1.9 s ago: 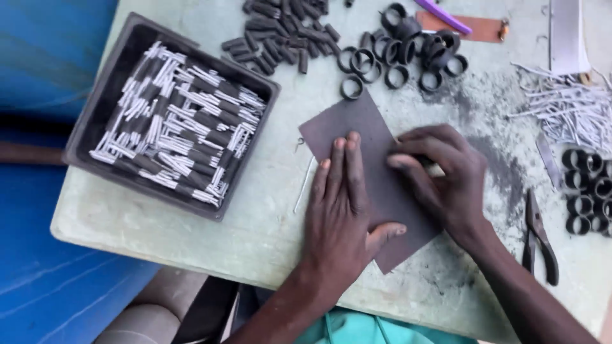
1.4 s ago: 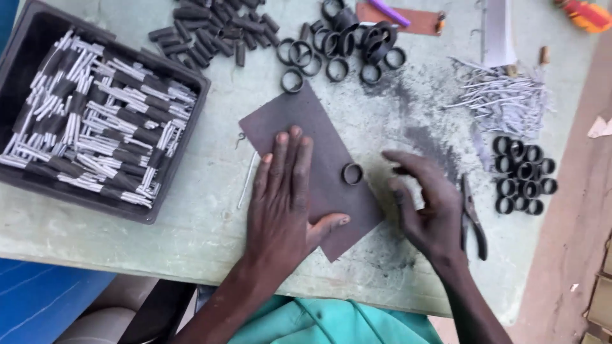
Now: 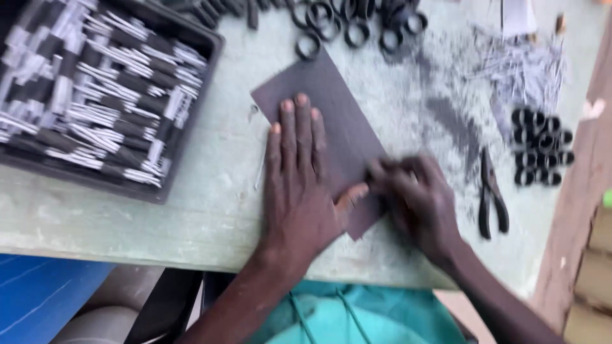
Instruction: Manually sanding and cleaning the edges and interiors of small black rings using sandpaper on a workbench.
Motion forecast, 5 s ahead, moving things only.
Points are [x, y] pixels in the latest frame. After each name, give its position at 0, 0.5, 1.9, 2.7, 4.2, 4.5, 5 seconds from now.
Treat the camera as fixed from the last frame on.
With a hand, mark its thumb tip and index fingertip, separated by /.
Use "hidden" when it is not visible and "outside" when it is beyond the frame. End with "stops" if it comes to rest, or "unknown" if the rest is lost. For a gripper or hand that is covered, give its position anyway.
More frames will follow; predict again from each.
small black ring: [375, 176] [348, 134] [334, 93] [340, 100] [377, 167] [335, 94] [350, 132]
right hand: [381, 188]/[378, 167] [351, 140]/[357, 124] [335, 101]/[330, 102] [337, 106]/[333, 107] [396, 178]/[383, 182] [331, 93]/[338, 113] [367, 140]/[348, 139]

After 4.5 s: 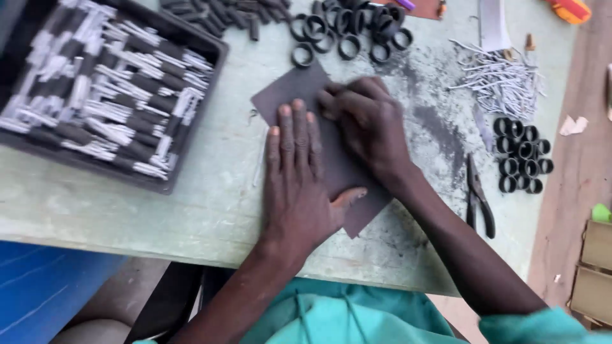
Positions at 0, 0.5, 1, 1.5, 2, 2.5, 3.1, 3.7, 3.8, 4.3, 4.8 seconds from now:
small black ring: [328, 100] [343, 135] [375, 176] [379, 180] [350, 138] [321, 92] [367, 159] [385, 133] [385, 135] [373, 143] [325, 98]
right hand: [325, 99]/[332, 118] [359, 143]/[341, 142] [397, 195]/[370, 178] [397, 199]/[373, 185] [376, 150]/[350, 139] [323, 100]/[318, 106] [379, 172]/[363, 154] [396, 140]/[383, 115] [396, 144]/[388, 123] [370, 155]/[371, 133] [327, 96]/[334, 116]

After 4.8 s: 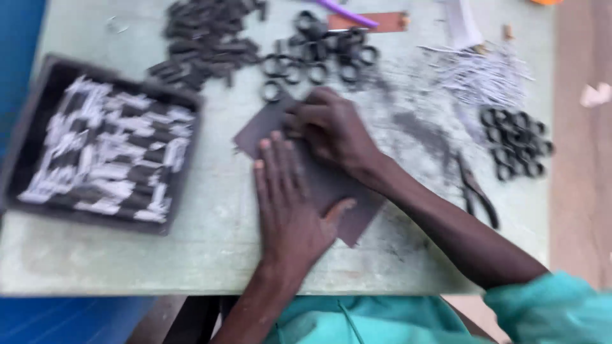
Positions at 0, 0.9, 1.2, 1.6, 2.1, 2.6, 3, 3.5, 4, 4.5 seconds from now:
small black ring: [291, 120] [379, 160] [379, 160] [376, 158] [371, 165] [368, 169] [353, 171] [366, 171] [391, 157] [392, 155]
flat metal blade: [466, 122] [464, 112] [457, 114] [452, 112] [451, 111] [452, 113] [448, 119] [463, 117] [404, 164] [420, 155]
left hand: [356, 197]/[289, 142] [387, 179]/[375, 142] [389, 182]/[374, 144] [384, 174]/[374, 139] [378, 180]/[371, 149] [374, 183]/[366, 153] [360, 185]/[349, 156] [375, 188]/[369, 157] [398, 168]/[393, 140] [397, 158]/[395, 142]
right hand: [291, 119]/[303, 135] [462, 115]/[473, 99] [463, 122]/[473, 98] [456, 125]/[460, 109] [447, 115]/[457, 108] [448, 121]/[455, 108] [450, 126]/[458, 122] [473, 109]/[473, 125] [417, 170]/[417, 167] [413, 160]/[407, 160]

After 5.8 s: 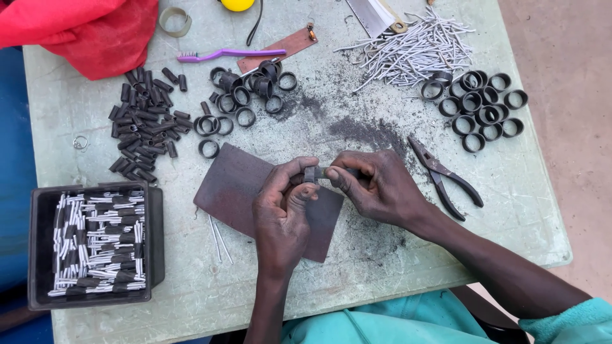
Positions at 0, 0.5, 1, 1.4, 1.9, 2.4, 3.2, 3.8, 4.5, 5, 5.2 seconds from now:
small black ring: [311, 175] [304, 167] [317, 172] [314, 171] [313, 170] [319, 170] [323, 170] [322, 166] [324, 159] [329, 164] [323, 164]
flat metal blade: [335, 173] [344, 156] [335, 163] [332, 165] [326, 175] [335, 161] [333, 168] [338, 159] [336, 164] [341, 157] [339, 156]
left hand: [307, 173]/[316, 156] [303, 173]/[306, 150] [314, 173]/[319, 154] [313, 174]/[316, 155] [314, 172]/[316, 153] [321, 177]/[320, 155] [321, 171]/[328, 156] [325, 172]/[325, 150] [323, 168]/[325, 157] [323, 168]/[324, 150] [327, 173]/[321, 151]
right hand: [329, 168]/[327, 186] [345, 151]/[340, 162] [334, 155]/[330, 158] [332, 154]/[329, 166] [325, 168]/[326, 193] [336, 153]/[333, 160] [332, 167]/[337, 188] [340, 153]/[340, 162] [342, 161]/[334, 185] [342, 154]/[340, 154] [340, 155]/[337, 155]

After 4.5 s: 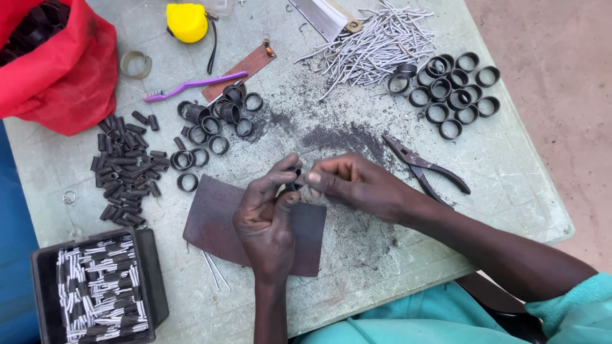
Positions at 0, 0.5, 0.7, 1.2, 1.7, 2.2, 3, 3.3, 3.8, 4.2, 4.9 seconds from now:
flat metal blade: [309, 180] [310, 174] [308, 173] [310, 190] [328, 163] [321, 162] [316, 176] [311, 186] [320, 162] [316, 170] [310, 189]
left hand: [294, 188]/[295, 177] [293, 189]/[294, 169] [296, 194]/[288, 172] [295, 189]/[285, 173] [306, 190]/[295, 162] [296, 189]/[283, 164] [300, 188]/[297, 169] [296, 187]/[294, 172] [299, 186]/[295, 168] [300, 186]/[302, 164] [294, 184]/[296, 174]
right hand: [314, 176]/[311, 201] [310, 171]/[310, 170] [308, 173]/[307, 171] [311, 189]/[322, 209] [309, 177]/[324, 186] [317, 162]/[311, 164] [309, 177]/[306, 182] [308, 184]/[320, 208] [319, 164]/[312, 165] [315, 170]/[312, 166] [314, 190]/[323, 214]

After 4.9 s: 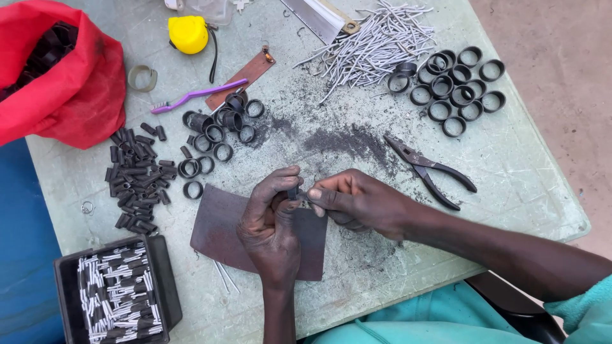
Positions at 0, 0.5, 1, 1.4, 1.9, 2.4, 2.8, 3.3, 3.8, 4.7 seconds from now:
small black ring: [293, 191] [292, 182] [293, 189] [295, 184] [292, 193] [294, 191] [283, 190] [277, 193] [280, 214] [453, 66]
flat metal blade: [309, 196] [312, 176] [309, 187] [312, 187] [306, 182] [309, 195] [317, 180] [299, 186] [326, 175] [329, 186]
left hand: [292, 192]/[294, 182] [294, 194]/[288, 164] [296, 195]/[288, 177] [297, 193]/[291, 175] [302, 197]/[293, 180] [297, 194]/[294, 182] [288, 198]/[276, 176] [282, 205]/[265, 180] [280, 217]/[271, 210] [266, 239]/[281, 236]
right hand: [312, 196]/[323, 220] [314, 177]/[311, 172] [308, 190]/[318, 209] [318, 188]/[326, 210] [308, 187]/[320, 203] [310, 194]/[331, 218] [323, 182]/[328, 198] [298, 191]/[316, 195] [324, 176]/[326, 154] [437, 78]/[447, 63]

